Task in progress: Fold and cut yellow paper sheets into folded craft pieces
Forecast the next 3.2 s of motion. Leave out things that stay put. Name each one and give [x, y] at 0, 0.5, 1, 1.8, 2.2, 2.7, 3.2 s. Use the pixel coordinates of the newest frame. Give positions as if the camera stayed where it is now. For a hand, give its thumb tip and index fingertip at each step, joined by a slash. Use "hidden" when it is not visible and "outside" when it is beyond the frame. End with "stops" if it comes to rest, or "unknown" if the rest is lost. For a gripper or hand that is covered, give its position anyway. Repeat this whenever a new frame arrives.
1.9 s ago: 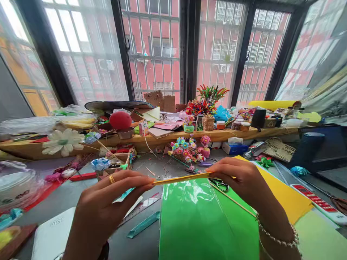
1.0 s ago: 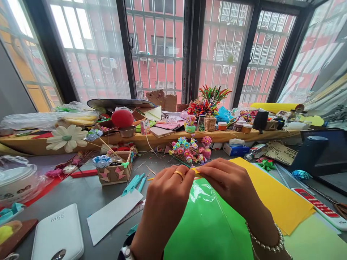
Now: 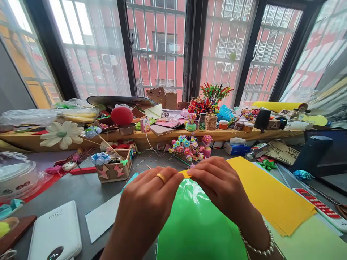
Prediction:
folded yellow paper sheet: [185, 174] [183, 171] [192, 172] [191, 175] [187, 167] [186, 168] [189, 176]
left hand: [180, 180]/[183, 179] [147, 178]/[155, 174] [184, 177]/[189, 175] [175, 177]/[181, 175] [150, 170]/[158, 159] [156, 173]/[161, 169] [177, 179]/[180, 176]
right hand: [194, 179]/[189, 173] [212, 172]/[204, 170] [202, 178]/[194, 174] [206, 174]/[199, 173] [213, 168]/[205, 167] [222, 161]/[213, 158] [201, 175]/[196, 175]

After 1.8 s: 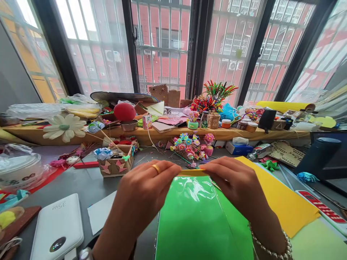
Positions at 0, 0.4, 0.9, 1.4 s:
folded yellow paper sheet: [192, 173] [189, 164] [188, 165] [191, 174]
left hand: [177, 174]/[182, 172] [152, 165]/[160, 155] [157, 169]/[162, 165] [179, 175]/[182, 173]
right hand: [208, 172]/[201, 170] [215, 167]/[207, 164] [225, 160]/[216, 156] [203, 173]/[197, 173]

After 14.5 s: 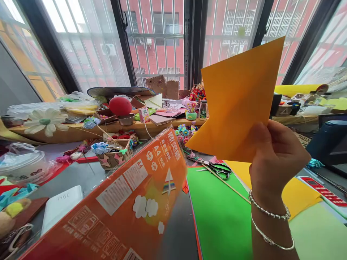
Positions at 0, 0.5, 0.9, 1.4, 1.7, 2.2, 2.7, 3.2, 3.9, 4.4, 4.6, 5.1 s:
folded yellow paper sheet: [240, 105] [239, 106] [198, 147] [189, 166] [189, 157] [176, 149] [179, 160] [180, 162] [183, 169] [184, 169] [181, 164] [177, 164]
right hand: [259, 126]/[261, 119] [257, 126]/[263, 119] [216, 140]/[213, 139] [195, 161]/[186, 159] [195, 157]/[188, 154] [222, 138]/[217, 135] [193, 154]/[190, 155] [200, 154]/[197, 156] [203, 155]/[200, 157] [197, 158]/[193, 161] [204, 154]/[198, 155] [188, 157]/[189, 142]

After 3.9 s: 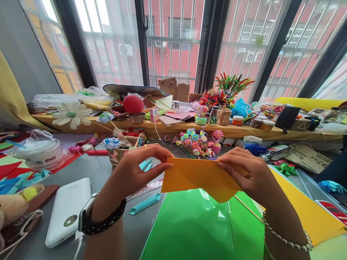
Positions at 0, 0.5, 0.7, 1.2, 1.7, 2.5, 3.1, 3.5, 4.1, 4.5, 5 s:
folded yellow paper sheet: [200, 177] [200, 177] [197, 171] [193, 170] [207, 174] [187, 162] [200, 187] [201, 159] [186, 166] [188, 175] [198, 160]
left hand: [172, 163]/[172, 161] [182, 165]/[184, 166] [174, 159]/[175, 162] [178, 161]/[181, 163] [160, 152]/[164, 151] [164, 157]/[167, 156] [161, 162]/[162, 165] [160, 136]/[163, 132] [186, 154]/[190, 149] [184, 150]/[183, 157] [184, 155]/[183, 160]
right hand: [220, 164]/[216, 166] [214, 167]/[209, 169] [220, 163]/[214, 163] [205, 164]/[207, 148] [216, 166]/[212, 168] [236, 149]/[234, 145] [217, 171]/[214, 175] [221, 149]/[217, 151] [185, 185]/[197, 137] [212, 165]/[209, 144] [241, 148]/[237, 145]

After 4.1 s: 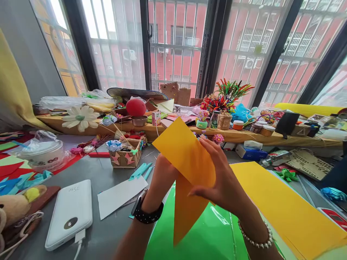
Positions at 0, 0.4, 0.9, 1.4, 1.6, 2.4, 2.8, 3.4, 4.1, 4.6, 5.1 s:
folded yellow paper sheet: [189, 170] [190, 178] [199, 164] [199, 165] [186, 179] [204, 188] [196, 184] [198, 193] [198, 193] [199, 182] [185, 216]
left hand: [188, 157]/[192, 153] [187, 154]/[185, 160] [187, 158]/[185, 163] [186, 158]/[185, 162] [185, 157]/[183, 162] [187, 165]/[183, 141] [165, 159]/[164, 162] [160, 149]/[156, 140] [154, 145]/[150, 138] [155, 131]/[160, 132] [184, 213]/[185, 200]
right hand: [187, 188]/[199, 141] [214, 169]/[210, 148] [242, 152]/[238, 149] [241, 153]/[237, 151] [230, 168]/[223, 175] [205, 177]/[208, 181] [221, 174]/[222, 176] [224, 166]/[225, 172] [225, 165]/[227, 171] [224, 158]/[224, 163] [218, 202]/[215, 209]

